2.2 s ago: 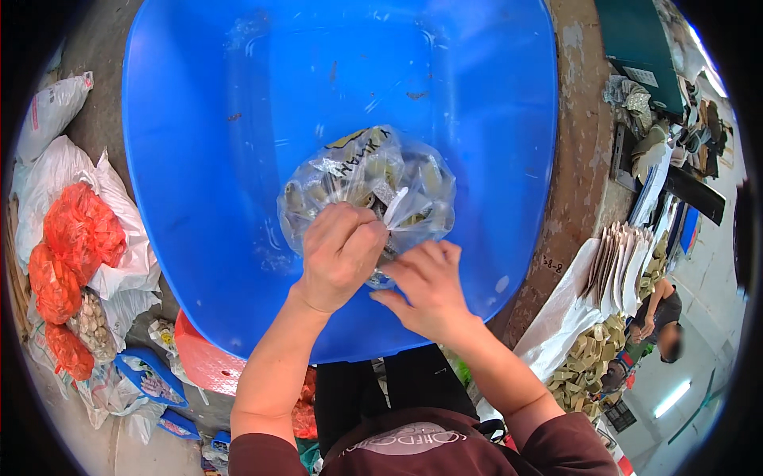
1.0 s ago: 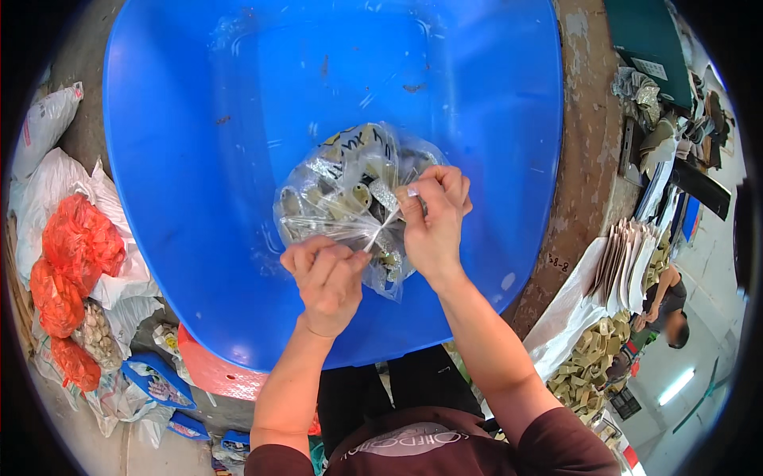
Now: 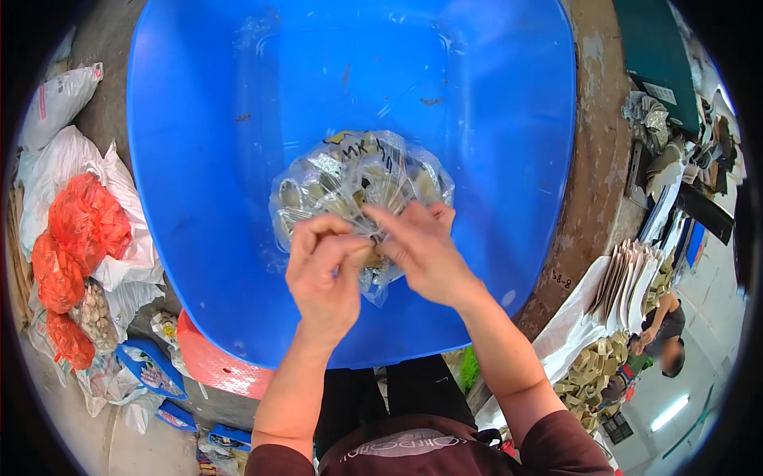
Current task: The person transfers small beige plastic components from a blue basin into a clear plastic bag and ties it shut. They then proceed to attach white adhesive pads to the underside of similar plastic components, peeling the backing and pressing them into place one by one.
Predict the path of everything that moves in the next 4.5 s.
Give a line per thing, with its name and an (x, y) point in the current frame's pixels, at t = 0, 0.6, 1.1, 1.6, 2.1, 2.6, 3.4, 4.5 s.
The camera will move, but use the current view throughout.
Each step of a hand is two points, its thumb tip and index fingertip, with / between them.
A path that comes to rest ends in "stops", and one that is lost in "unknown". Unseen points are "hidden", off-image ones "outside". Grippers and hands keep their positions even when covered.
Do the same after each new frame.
left hand: (361, 239)/(362, 241) (371, 234)/(377, 221) (351, 229)/(356, 227) (369, 230)/(373, 218) (354, 219)/(364, 223) (358, 244)/(362, 235) (342, 226)/(355, 218) (328, 176)/(338, 186)
right hand: (387, 237)/(376, 229) (398, 229)/(386, 228) (395, 216)/(388, 217) (352, 220)/(346, 207) (383, 232)/(382, 232) (390, 252)/(394, 252) (371, 229)/(358, 216) (395, 346)/(395, 303)

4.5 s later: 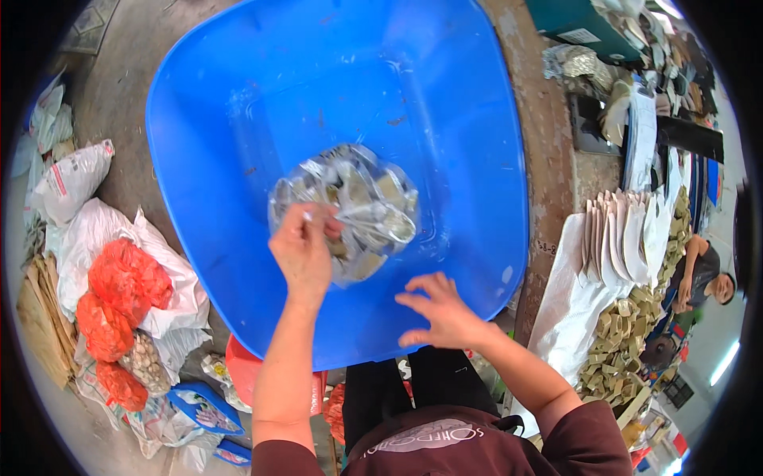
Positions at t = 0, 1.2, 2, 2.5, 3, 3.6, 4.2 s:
clear plastic bag of beige parts: (343, 212) (293, 119) stops
red plastic stool: (253, 375) (289, 372) (286, 346) (330, 345) (336, 352) hidden hidden
left hand: (314, 206)/(325, 212) (315, 402)/(312, 390) (318, 382)/(316, 376) (361, 371)/(358, 364) (369, 352)/(364, 343) (367, 320)/(362, 305) (388, 277)/(389, 257)
right hand: (407, 336)/(400, 298) (508, 378)/(518, 371) (524, 390)/(542, 380) (517, 407)/(531, 395) (515, 414)/(527, 404) (518, 405)/(533, 396) (529, 385)/(543, 382)

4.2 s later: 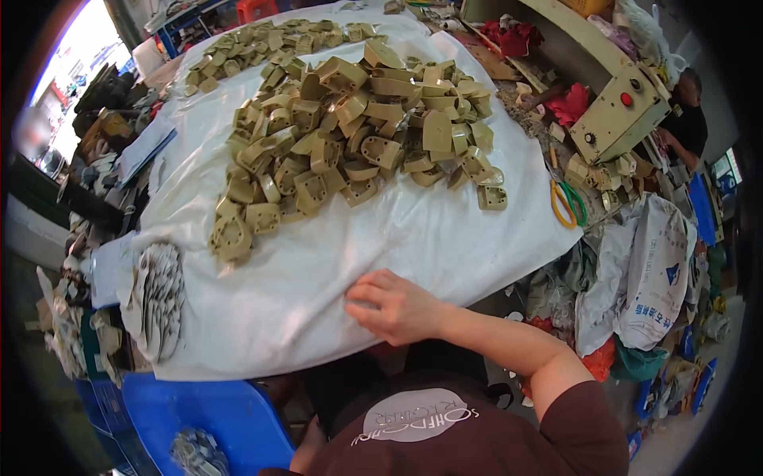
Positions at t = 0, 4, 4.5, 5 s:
right hand: (367, 325)/(351, 309) (129, 333)/(84, 180) (159, 255)/(172, 235) (154, 273)/(157, 240)

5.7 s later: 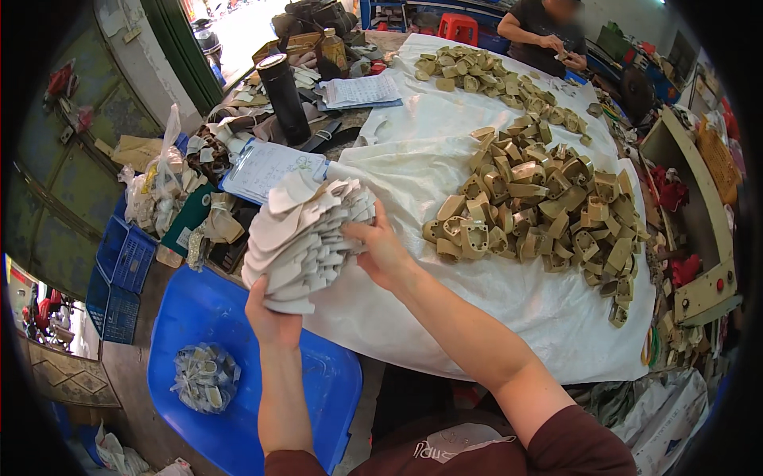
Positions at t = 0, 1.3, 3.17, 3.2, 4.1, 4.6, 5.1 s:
stack of white curved pads: (305, 240) (405, 284) stops
beige plastic heel block: (473, 239) hidden (437, 234) (437, 235) (561, 286) (553, 291) hidden
beige plastic heel block: (448, 249) (448, 249) (448, 249) (448, 249) (448, 249) (439, 215) (513, 204)
left hand: (258, 276)/(268, 252) (336, 220)/(342, 201) (333, 234)/(340, 209) stops
right hand: (343, 229)/(358, 191) (446, 263)/(411, 213) (441, 255)/(438, 228) (444, 254)/(443, 229) (576, 292)/(568, 277) (442, 247)/(420, 221) (513, 224)/(503, 196)

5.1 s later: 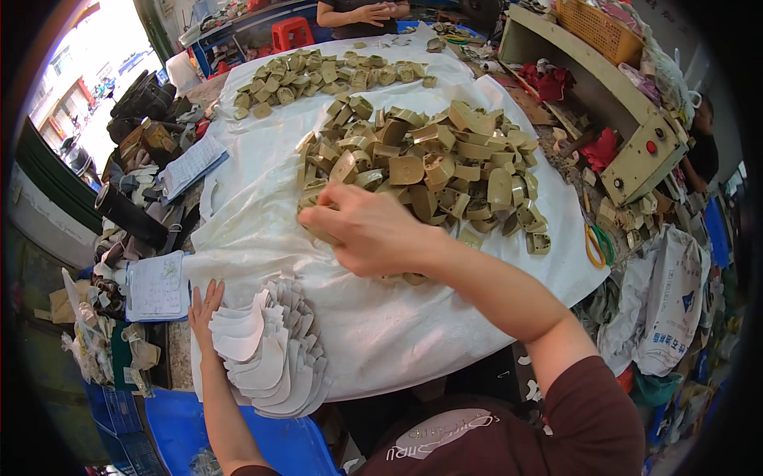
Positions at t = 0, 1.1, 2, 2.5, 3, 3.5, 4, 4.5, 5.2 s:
stack of white curved pads: (272, 349) (272, 349) (272, 349) (272, 349) (272, 349) (278, 343) (298, 339) (303, 333) (297, 330)
single white curved pad: hidden hidden hidden hidden hidden (252, 323) (252, 323) (252, 323) (298, 294)
large pile of beige plastic heel blocks: (423, 169) (439, 180) (444, 183) (439, 186) (420, 197) stops
left hand: (226, 307)/(221, 284) (193, 304)/(182, 284) (378, 180)/(368, 150) (401, 246)/(410, 223) (374, 315)/(370, 273) (256, 368)/(224, 352) (278, 372)/(240, 352) (296, 360)/(261, 342) (347, 363)/(347, 338)
right hand: (346, 235)/(318, 215) (420, 306)/(423, 269) (450, 260)/(452, 216) (439, 262)/(431, 224) (438, 342)/(422, 325) (357, 357)/(340, 316) (315, 332)/(317, 274) (363, 328)/(353, 304) (327, 312)/(328, 309)

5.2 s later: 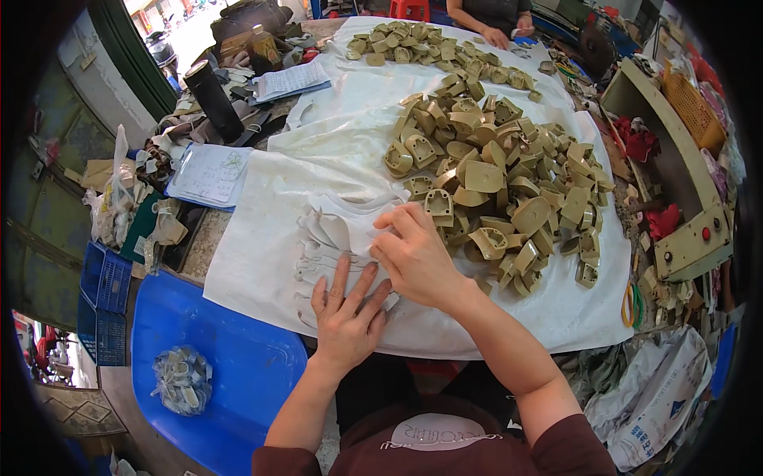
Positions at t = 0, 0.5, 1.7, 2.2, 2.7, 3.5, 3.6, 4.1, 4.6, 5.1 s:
single white curved pad: (355, 226) (428, 274) (410, 324) (410, 329) (422, 330) hidden hidden hidden (469, 333) hidden
beige plastic heel block: (480, 287) hidden (478, 342) (474, 342) (469, 332) (474, 336) (475, 336) (466, 345) (460, 347) (466, 344)
left hand: (374, 311)/(386, 285) (392, 330)/(391, 295) (428, 329)/(447, 314) (436, 336)/(454, 318) (425, 331)/(433, 314) (457, 347)/(458, 326) (461, 346)/(460, 330) (457, 353)/(460, 346) (451, 360)/(450, 361) (459, 360)/(462, 361)
right hand: (383, 248)/(384, 246) (461, 303)/(465, 292) (472, 342)/(494, 331) (466, 341)/(487, 335) (468, 338)/(478, 331) (469, 348)/(473, 329) (468, 350)/(471, 331) (459, 358)/(464, 342) (488, 340)/(477, 326) (488, 341)/(468, 335)

